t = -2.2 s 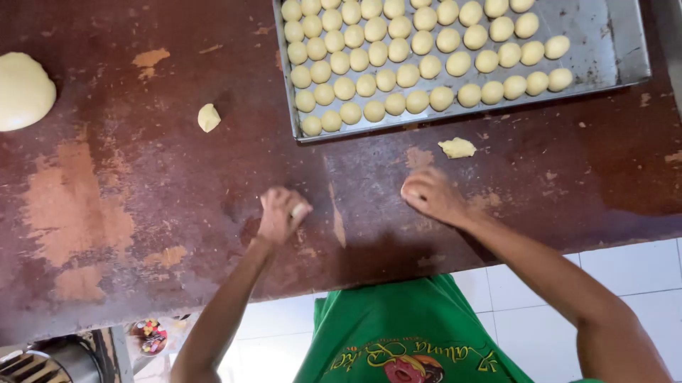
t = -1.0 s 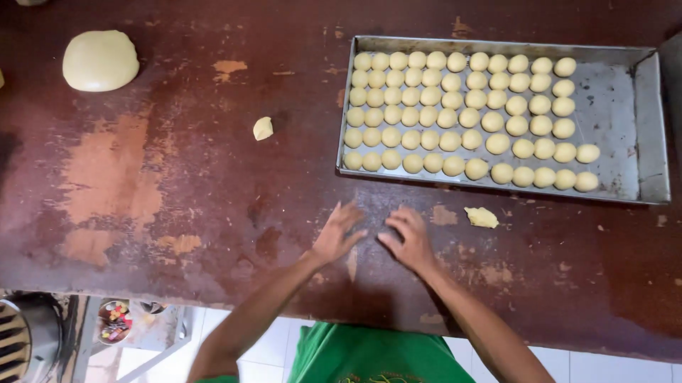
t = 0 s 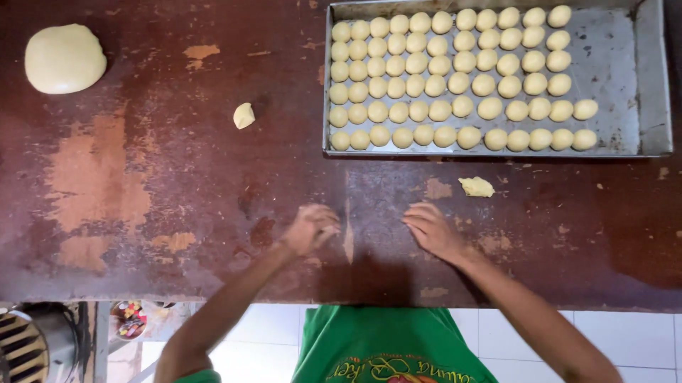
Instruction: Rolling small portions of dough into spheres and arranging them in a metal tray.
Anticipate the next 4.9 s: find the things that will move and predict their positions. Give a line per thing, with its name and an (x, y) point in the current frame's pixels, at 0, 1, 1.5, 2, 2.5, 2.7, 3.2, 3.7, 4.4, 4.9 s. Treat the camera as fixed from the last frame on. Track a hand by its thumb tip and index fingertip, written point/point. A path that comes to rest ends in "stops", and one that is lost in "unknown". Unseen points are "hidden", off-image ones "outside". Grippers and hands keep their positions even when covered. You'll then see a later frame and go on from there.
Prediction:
pale yellow dough ball: (424, 226) (419, 202) (428, 214) (533, 125) (580, 90) (585, 80) stops
pale yellow dough ball: hidden (329, 198) (329, 213) (352, 195) (362, 184) (371, 192) (483, 139) (576, 55) (586, 54) (586, 54)
small plump dough portion: (244, 116) (244, 116) (244, 116) (244, 116) (244, 116) (244, 116) (244, 116) (244, 116) (256, 101) (302, 183)
left hand: (338, 236)/(341, 227) (346, 197)/(341, 192) (337, 219)/(337, 207) (358, 209)/(358, 186) (365, 207)/(364, 188) (379, 215)/(373, 192) (430, 220)/(412, 183) (412, 207)/(402, 187) (269, 102)/(246, 78) (306, 170)/(304, 181)
right hand: (404, 226)/(401, 219) (403, 203)/(405, 196) (420, 218)/(421, 205) (530, 134)/(539, 108) (573, 94)/(598, 70) (528, 120)/(528, 104) (483, 163)/(485, 141) (573, 68)/(579, 56) (485, 172)/(490, 162) (465, 208)/(460, 199)

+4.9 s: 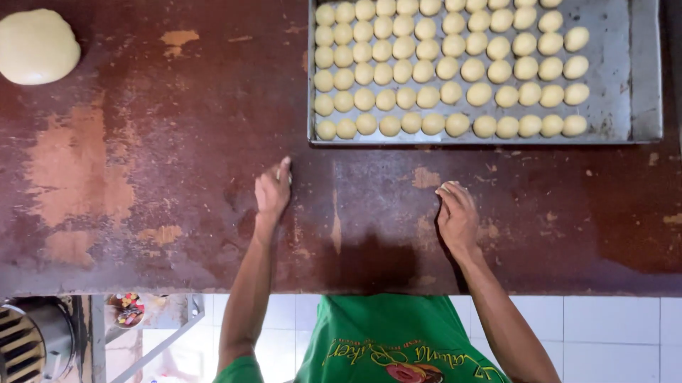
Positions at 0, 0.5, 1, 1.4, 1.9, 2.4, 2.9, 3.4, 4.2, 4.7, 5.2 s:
small plump dough portion: (282, 174) (331, 236) hidden hidden hidden (321, 226) (313, 217) (322, 206) (313, 215) (314, 212) (317, 205)
small oblong dough portion: (448, 188) (428, 229) hidden hidden hidden hidden (417, 212) (423, 204) (422, 210) (421, 214) (427, 205)
left hand: (286, 161)/(285, 171) (336, 237)/(336, 227) (368, 255)/(369, 240) (372, 230)/(370, 206) (351, 242)/(353, 222) (331, 238)/(338, 232) (325, 223)/(324, 211) (337, 205)/(335, 196) (326, 221)/(327, 218) (325, 215)/(328, 212) (329, 204)/(327, 202)
right hand: (444, 200)/(440, 191) (408, 230)/(427, 222) (374, 238)/(383, 212) (373, 205)/(380, 192) (379, 220)/(386, 202) (397, 220)/(399, 215) (410, 221)/(412, 216) (414, 202)/(417, 197) (398, 221)/(397, 214) (409, 219)/(410, 211) (415, 209)/(420, 205)

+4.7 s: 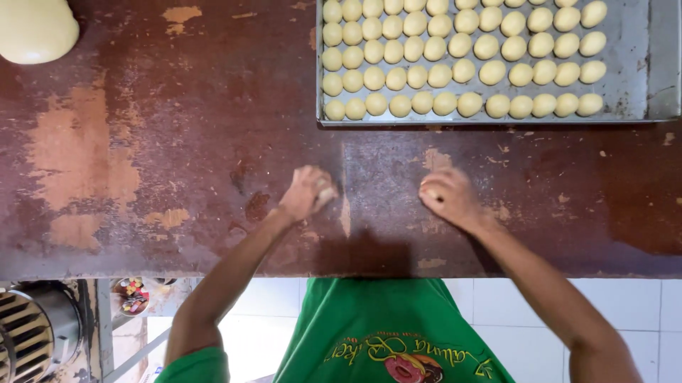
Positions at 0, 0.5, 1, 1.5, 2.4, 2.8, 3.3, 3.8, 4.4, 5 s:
small plump dough portion: (323, 191) (326, 185) (328, 170) hidden hidden (327, 176) (339, 177) hidden hidden (324, 189)
small oblong dough portion: (434, 193) (441, 183) (436, 165) hidden hidden (437, 173) (437, 173) hidden hidden (430, 189)
left hand: (334, 195)/(337, 192) (338, 184)/(336, 181) (346, 169)/(341, 155) (368, 167)/(364, 153) (365, 169)/(359, 157) (337, 167)/(334, 161) (363, 178)/(359, 162) (371, 164)/(366, 154) (369, 205)/(371, 189) (340, 196)/(343, 195)
right hand: (420, 198)/(422, 190) (427, 188)/(432, 183) (422, 160)/(429, 152) (400, 156)/(407, 148) (415, 161)/(422, 150) (428, 164)/(436, 156) (425, 162)/(429, 158) (413, 155)/(421, 146) (392, 188)/(396, 178) (418, 190)/(421, 186)

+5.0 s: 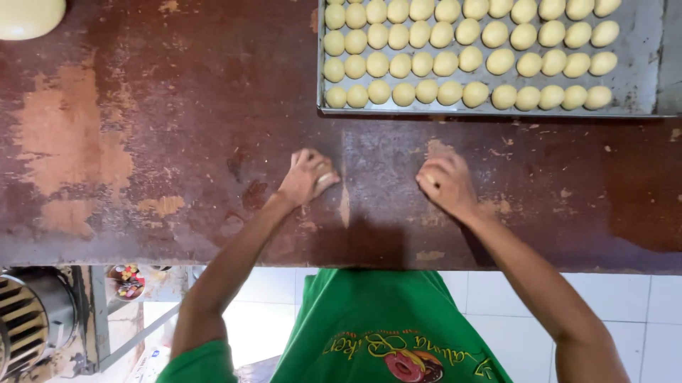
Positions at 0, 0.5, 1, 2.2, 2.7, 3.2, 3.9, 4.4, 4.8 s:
small plump dough portion: (324, 179) (334, 184) (360, 139) outside outside outside hidden hidden hidden
small oblong dough portion: (432, 179) (432, 180) outside hidden outside stops
small round dough ball: (336, 97) (336, 97) (336, 97) (336, 97) (336, 97) (330, 76) (311, 200) (312, 206) (315, 200)
small round dough ball: (357, 96) (357, 96) (357, 96) (357, 96) (357, 96) (353, 75) (463, 197) (467, 213) (445, 202)
left hand: (340, 185)/(342, 183) (335, 192)/(339, 178) (346, 162)/(351, 149) (331, 134)/(320, 119) (338, 104)/(333, 87) (342, 100)/(339, 74) (307, 177)/(308, 200) (327, 211)/(332, 182) (325, 226)/(328, 213)
right hand: (419, 179)/(422, 175) (427, 186)/(428, 174) outside outside outside (357, 104)/(343, 97) (475, 164)/(463, 186) (451, 213)/(450, 198) (426, 226)/(427, 218)

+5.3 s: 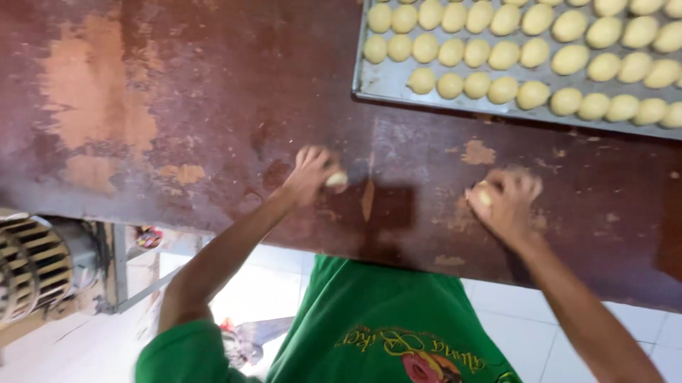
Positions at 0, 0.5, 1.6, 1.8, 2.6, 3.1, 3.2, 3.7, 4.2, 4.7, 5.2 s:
small round dough ball: (336, 179) hidden (325, 185) (328, 177) (339, 147) (348, 122) (363, 82) (374, 77) stops
small round dough ball: (485, 197) hidden (474, 192) (471, 182) (461, 145) (452, 115) (421, 77) (398, 76) stops
small round dough ball: (375, 49) (375, 49) (375, 49) (375, 49) (375, 49) (375, 49) (375, 49) (368, 50) outside (332, 189) (359, 197)
small round dough ball: (400, 48) (400, 48) (400, 48) (400, 48) (400, 48) (400, 48) (400, 48) (392, 52) (425, 4) (503, 204) hidden
left hand: (342, 199)/(350, 179) (373, 175)/(377, 159) (342, 186)/(352, 179) (379, 184)/(380, 175) (379, 160)/(380, 143) (353, 129)/(350, 107) (367, 94)/(364, 68) (373, 72)/(376, 62) outside (336, 169)/(333, 184) (386, 190)/(386, 153)
right hand: (459, 196)/(468, 190) (455, 162)/(469, 153) (451, 183)/(458, 176) (431, 164)/(439, 157) (448, 148)/(453, 139) (441, 122)/(451, 96) (412, 87)/(422, 55) (404, 56)/(392, 45) (448, 8)/outside (513, 186)/(501, 194) (445, 173)/(470, 141)

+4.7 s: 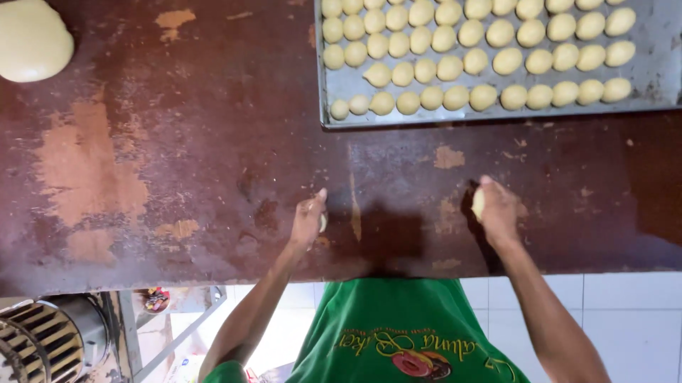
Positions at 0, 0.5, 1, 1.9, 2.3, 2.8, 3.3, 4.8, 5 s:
small round dough ball: (321, 220) (346, 225) hidden hidden hidden hidden (316, 211) hidden (318, 214)
small round dough ball: (481, 203) hidden hidden hidden hidden hidden (462, 193) hidden (440, 185)
left hand: (320, 201)/(321, 215) (367, 211)/(360, 178) (373, 226)/(369, 200) (358, 231)/(357, 213) (369, 219)/(365, 198) (349, 224)/(349, 210) (328, 214)/(330, 207) (357, 183)/(351, 166) (334, 224)/(333, 205)
right hand: (484, 185)/(475, 194) (417, 185)/(432, 153) (406, 192)/(415, 169) (406, 200)/(414, 181) (416, 187)/(422, 177) (429, 194)/(432, 186) (446, 181)/(450, 176) (406, 151)/(410, 145) (425, 191)/(424, 178)

